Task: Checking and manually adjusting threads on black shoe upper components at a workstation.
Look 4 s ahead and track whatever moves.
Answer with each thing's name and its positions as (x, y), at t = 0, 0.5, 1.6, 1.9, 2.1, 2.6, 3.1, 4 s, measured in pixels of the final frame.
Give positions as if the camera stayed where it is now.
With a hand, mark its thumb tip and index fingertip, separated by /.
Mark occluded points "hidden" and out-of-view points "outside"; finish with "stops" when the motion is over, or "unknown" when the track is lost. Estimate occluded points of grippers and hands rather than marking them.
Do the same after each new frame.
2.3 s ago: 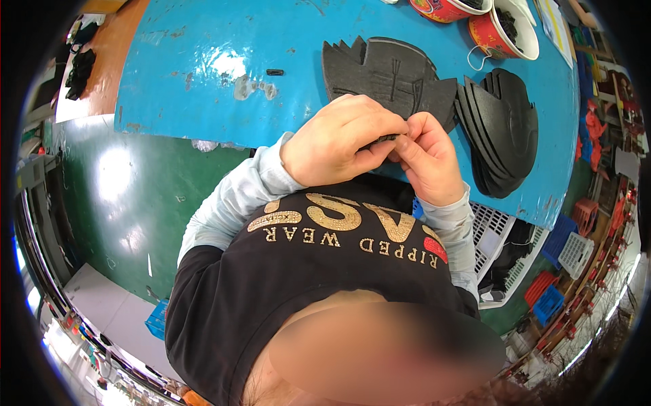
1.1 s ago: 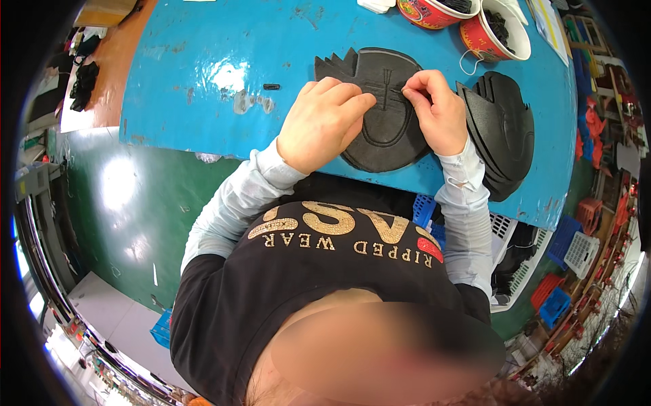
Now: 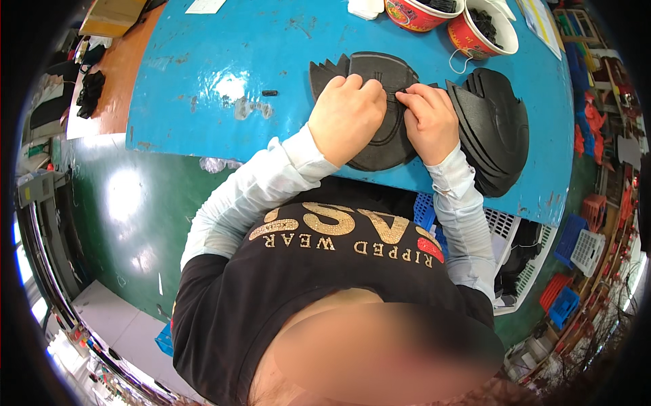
left hand: (369, 110)/(379, 94) (362, 139)/(369, 124) (337, 124)/(350, 112) (335, 118)/(347, 105) (338, 115)/(352, 100) (350, 110)/(361, 91) (356, 124)/(362, 109) (340, 120)/(350, 107)
right hand: (408, 104)/(401, 95) (382, 144)/(389, 125) (391, 128)/(400, 118) (383, 89)/(385, 83) (379, 89)/(380, 84) (389, 101)/(381, 94) (377, 129)/(379, 117) (381, 99)/(386, 96)

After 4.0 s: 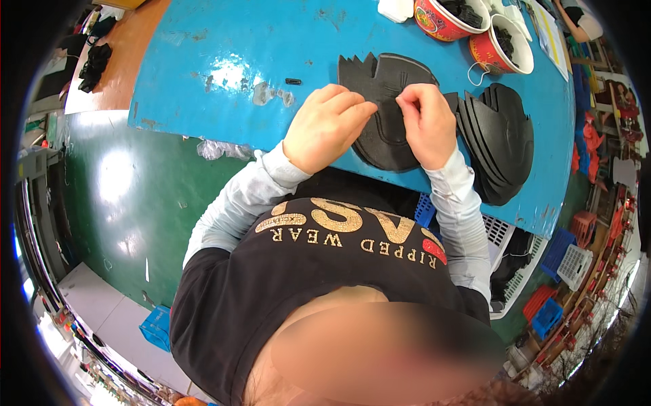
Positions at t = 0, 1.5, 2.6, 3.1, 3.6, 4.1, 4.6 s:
small black strip stack: (293, 81) hidden (397, 119) (394, 146) (392, 151) hidden hidden
left hand: (360, 117)/(372, 106) (303, 93)/(306, 79) (386, 124)/(391, 109) (381, 150)/(387, 141) (383, 157)/(388, 147) (370, 131)/(383, 118) (384, 130)/(403, 112)
right hand: (402, 101)/(408, 99) (433, 120)/(424, 101) (398, 128)/(406, 116) (396, 150)/(408, 139) (395, 155)/(410, 146) (418, 117)/(428, 115) (416, 115)/(420, 110)

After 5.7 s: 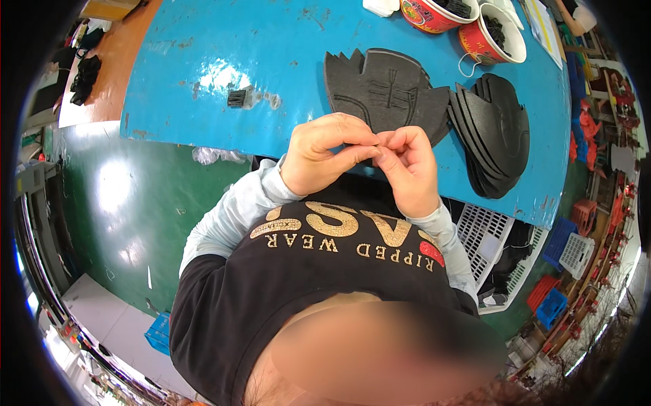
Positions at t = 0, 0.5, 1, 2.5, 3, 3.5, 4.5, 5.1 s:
black shoe upper: (389, 101) (389, 101) (389, 101) (384, 103) (538, 115) (501, 126) stops
small black strip stack: (375, 146) hidden hidden hidden (362, 121) (378, 126) hidden hidden
left hand: (368, 152)/(370, 137) (349, 124)/(363, 110) (355, 120)/(373, 99) (348, 132)/(354, 119) (355, 125)/(363, 108) (367, 135)/(370, 124) (362, 134)/(368, 125) (365, 129)/(379, 114)
right hand: (378, 152)/(390, 141) (391, 104)/(396, 99) (399, 117)/(388, 102) (412, 120)/(436, 112) (517, 137)/(525, 132) (382, 135)/(388, 126) (405, 121)/(416, 116) (400, 105)/(410, 101)

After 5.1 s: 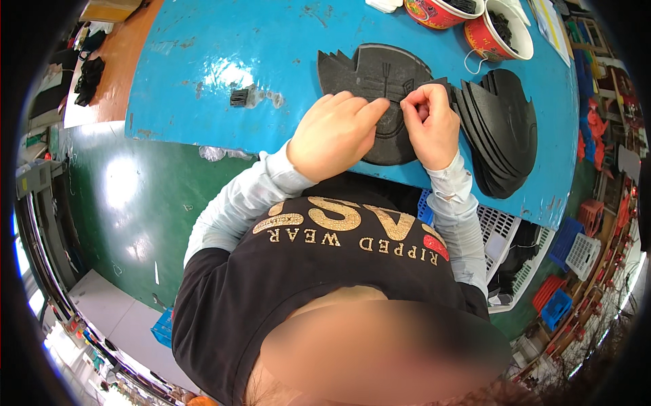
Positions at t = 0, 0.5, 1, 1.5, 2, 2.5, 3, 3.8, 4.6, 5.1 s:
bunch of black strips: (239, 97) (239, 97) (239, 97) (239, 97) (239, 97) (239, 97) (239, 97) (239, 97) (364, 114) (378, 126)
small black strip stack: hidden hidden (384, 134) hidden hidden hidden hidden (303, 58) stops
left hand: (370, 127)/(383, 112) (374, 121)/(392, 99) (375, 143)/(380, 132) (352, 117)/(357, 107) (351, 115)/(365, 100) (353, 120)/(371, 99) (331, 105)/(337, 93) (230, 81)/(230, 71) (352, 116)/(350, 93) (373, 139)/(368, 114)
right hand: (405, 103)/(416, 98) (414, 114)/(405, 105) (385, 141)/(394, 130) (396, 111)/(408, 105) (385, 99)/(388, 94) (399, 109)/(391, 99) (423, 117)/(416, 103) (414, 119)/(402, 99) (385, 125)/(394, 107) (396, 132)/(406, 119)

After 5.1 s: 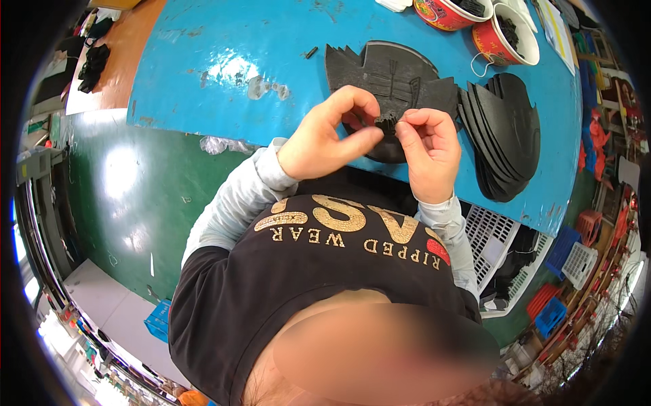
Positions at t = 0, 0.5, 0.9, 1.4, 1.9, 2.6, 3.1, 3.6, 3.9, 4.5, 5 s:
bunch of black strips: (382, 122) (356, 119) (362, 117) (372, 113) (381, 108) (374, 132) (366, 106) (358, 111) (355, 113) hidden hidden
left hand: (376, 135)/(372, 111) (364, 129)/(370, 112) (362, 123)/(371, 109) (382, 108)/(395, 93) (385, 120)/(394, 101) (376, 131)/(390, 121) (375, 120)/(375, 95) (341, 117)/(358, 107) (348, 116)/(364, 105) (385, 94)/(390, 89) (378, 94)/(393, 82)
right hand: (399, 129)/(409, 117) (413, 125)/(428, 120) (414, 94)/(419, 89) (413, 97)/(411, 89) (410, 119)/(412, 105) (400, 138)/(411, 130) (390, 119)/(411, 111) (419, 100)/(433, 98) (413, 86)/(421, 81) (416, 87)/(414, 80) (427, 101)/(419, 84)

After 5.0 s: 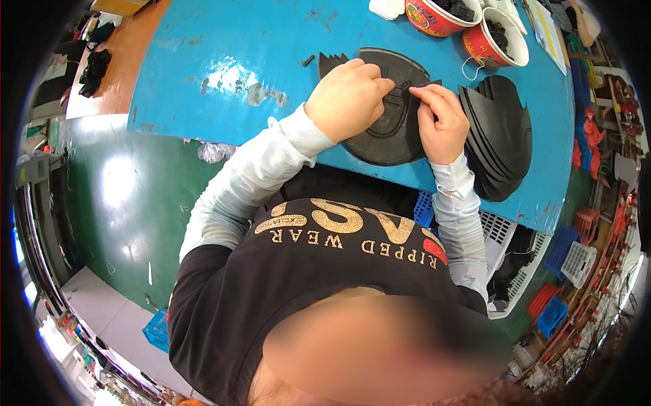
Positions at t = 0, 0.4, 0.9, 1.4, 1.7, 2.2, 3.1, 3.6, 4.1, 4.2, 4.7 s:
bunch of black strips: hidden hidden (359, 117) (348, 128) (348, 129) (345, 129) (346, 112) (340, 103) hidden hidden hidden
left hand: (373, 100)/(388, 87) (371, 101)/(388, 87) (372, 127)/(375, 115) (367, 137)/(371, 125) (365, 136)/(373, 125) (363, 134)/(372, 124) (359, 118)/(357, 112) (344, 119)/(348, 110) (353, 115)/(363, 106) (353, 114)/(363, 105) (343, 102)/(350, 95)
right hand: (421, 105)/(413, 89) (414, 103)/(404, 88) (379, 133)/(388, 118) (374, 136)/(384, 124) (377, 132)/(386, 123) (374, 134)/(384, 125) (373, 116)/(386, 107) (385, 87)/(393, 82) (381, 86)/(383, 79) (392, 85)/(391, 78) (369, 97)/(370, 95)

